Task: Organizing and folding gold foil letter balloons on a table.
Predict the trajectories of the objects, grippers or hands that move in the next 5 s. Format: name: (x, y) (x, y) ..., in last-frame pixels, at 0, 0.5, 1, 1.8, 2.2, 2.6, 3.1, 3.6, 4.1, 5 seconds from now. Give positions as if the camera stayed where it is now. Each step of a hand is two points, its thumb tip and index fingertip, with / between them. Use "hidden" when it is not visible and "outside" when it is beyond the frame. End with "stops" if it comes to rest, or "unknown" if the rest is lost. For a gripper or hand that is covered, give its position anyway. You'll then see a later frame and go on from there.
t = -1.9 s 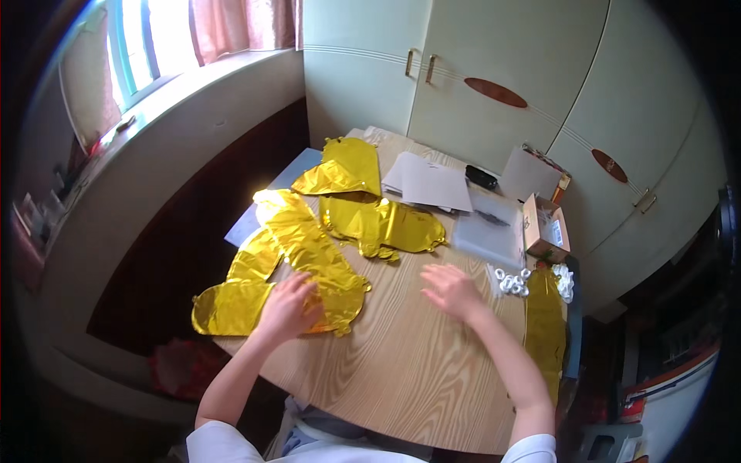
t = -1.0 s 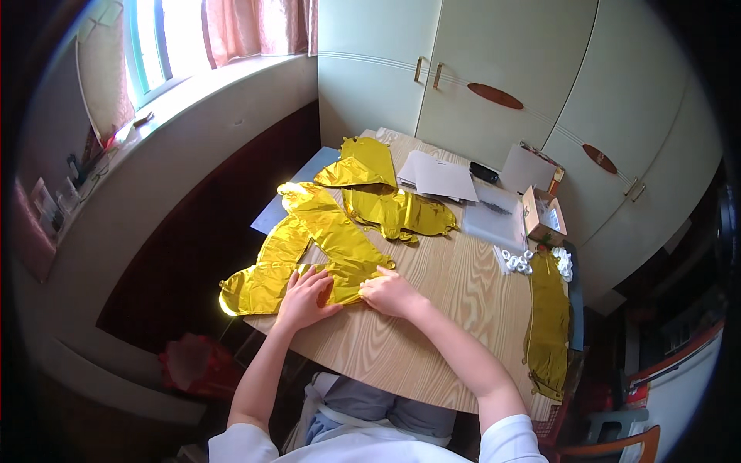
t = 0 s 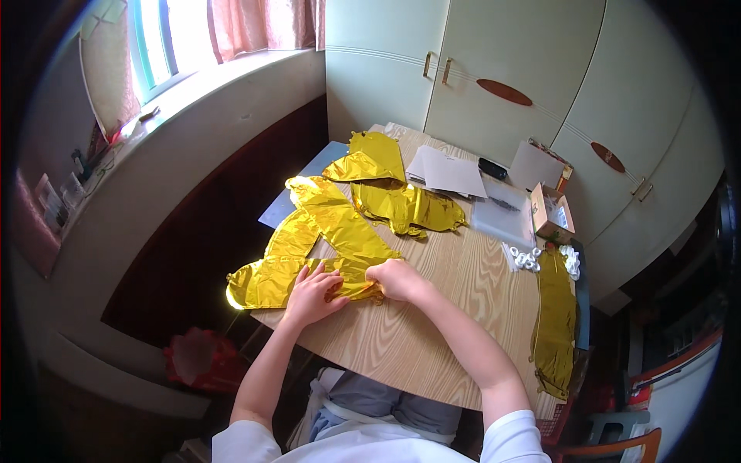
left hand: (347, 300)/(341, 279) (365, 291)/(359, 282) (365, 283)/(358, 280) (355, 275)/(348, 275) (353, 272)/(346, 274) (333, 259)/(329, 259) (336, 257)/(327, 263) (356, 280)/(346, 282) (359, 280)/(348, 284) (331, 252)/(323, 262)
right hand: (378, 283)/(372, 278) (376, 284)/(372, 274) (385, 301)/(385, 281) (380, 279)/(383, 274) (369, 290)/(379, 259) (368, 288)/(380, 259) (369, 289)/(381, 259) (354, 282)/(366, 268) (369, 275)/(377, 256) (382, 279)/(387, 267)

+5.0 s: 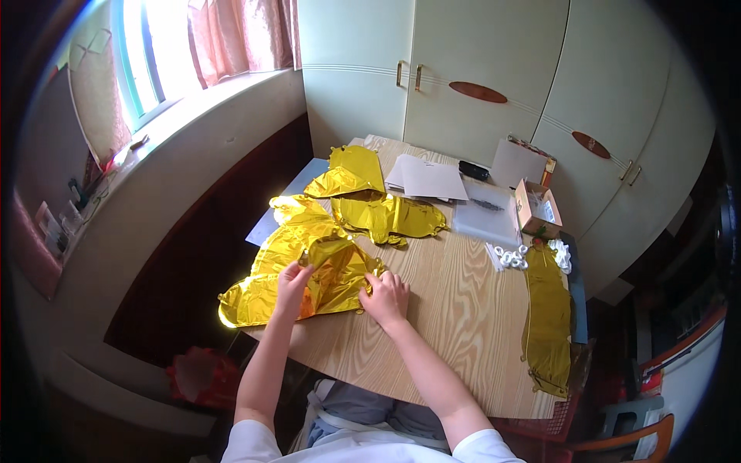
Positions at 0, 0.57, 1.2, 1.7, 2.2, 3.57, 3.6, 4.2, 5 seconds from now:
stack of gold foil letter A balloons: (304, 259) (302, 266) (297, 261) (294, 261) (297, 260) (288, 264) (288, 264) (284, 261) (295, 261)
left hand: (312, 265)/(305, 276) (275, 246)/(275, 255) (227, 252)/(223, 259) (328, 293)/(327, 276) (358, 304)/(350, 302) (214, 251)/(213, 256) (212, 249)/(211, 254) (198, 246)/(197, 251) (355, 310)/(356, 302)
right hand: (364, 289)/(369, 276) (364, 288)/(368, 276) (364, 289)/(369, 277) (383, 273)/(383, 269) (385, 272)/(387, 266) (366, 286)/(367, 281) (366, 285)/(366, 282) (368, 285)/(369, 284) (377, 278)/(377, 272)

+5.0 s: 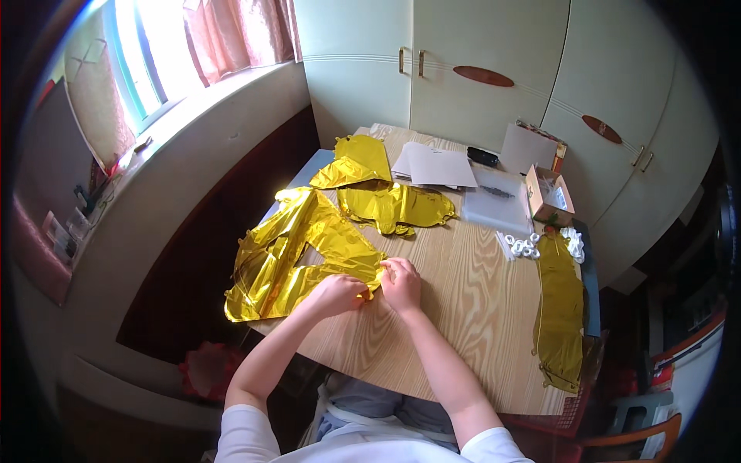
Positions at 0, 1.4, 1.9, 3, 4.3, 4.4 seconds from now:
left hand: (363, 303)/(364, 295) (338, 263)/(328, 264) (245, 226)/(243, 232) (352, 297)/(351, 288) (354, 284)/(348, 281) (355, 281)/(347, 281)
right hand: (385, 270)/(385, 263) (361, 286)/(365, 277) (352, 305)/(364, 269) (371, 283)/(369, 282) (369, 289)/(371, 278) (368, 290)/(369, 282)

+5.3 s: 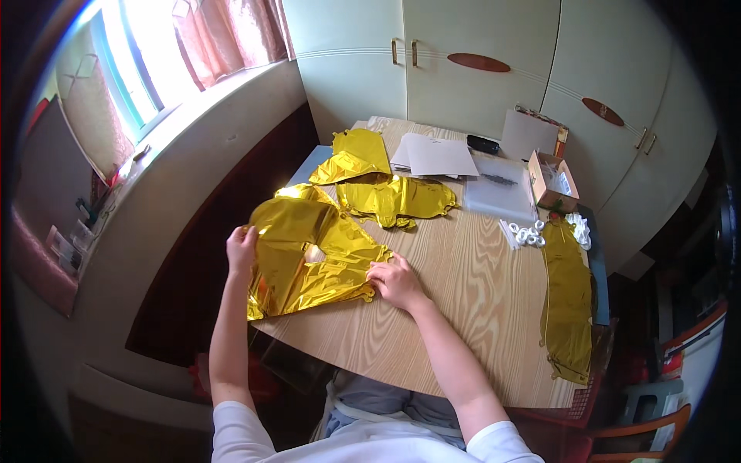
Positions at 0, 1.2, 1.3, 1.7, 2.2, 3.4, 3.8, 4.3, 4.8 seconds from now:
left hand: (254, 228)/(256, 232) (335, 272)/(335, 262) (360, 286)/(358, 277) (361, 283)/(359, 281) (358, 264)/(349, 266) (253, 215)/(251, 220) (212, 238)/(216, 246) (309, 263)/(309, 255) (357, 284)/(354, 271)

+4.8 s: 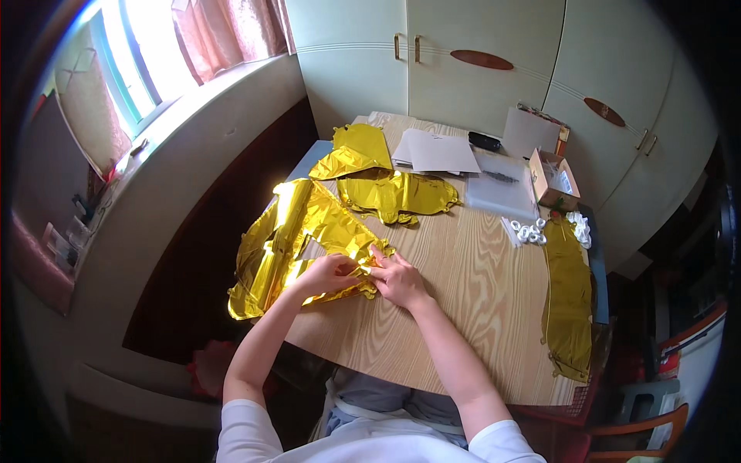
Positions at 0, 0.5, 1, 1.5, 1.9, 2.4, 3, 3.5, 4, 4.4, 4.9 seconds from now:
left hand: (358, 281)/(354, 268) (359, 274)/(355, 268) (358, 269)/(351, 266) (334, 242)/(325, 244) (270, 223)/(269, 226) (222, 239)/(221, 243) (254, 244)/(251, 236) (364, 284)/(356, 280) (360, 272)/(352, 275) (341, 251)/(334, 252) (288, 226)/(286, 228)
right hand: (372, 280)/(364, 266) (371, 278)/(360, 265) (372, 284)/(371, 276) (367, 281)/(360, 267) (374, 279)/(365, 269) (377, 274)/(368, 268) (386, 267)/(379, 269) (382, 270)/(380, 271) (374, 277)/(377, 263) (377, 278)/(377, 273) (376, 277)/(374, 271)

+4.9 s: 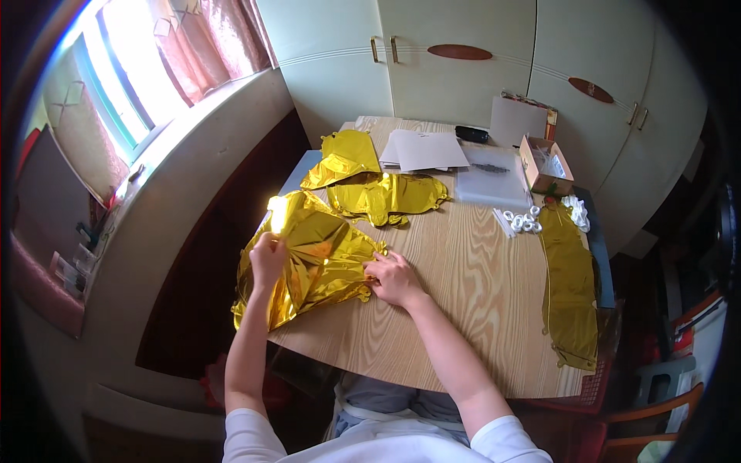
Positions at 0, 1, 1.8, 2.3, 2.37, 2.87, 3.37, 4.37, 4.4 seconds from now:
left hand: (281, 237)/(279, 239) (241, 253)/(234, 243) (358, 283)/(353, 280) (343, 263)/(334, 268) (337, 258)/(329, 263) (276, 238)/(275, 246) (227, 250)/(227, 260) (358, 277)/(356, 275) (358, 276)/(356, 275)

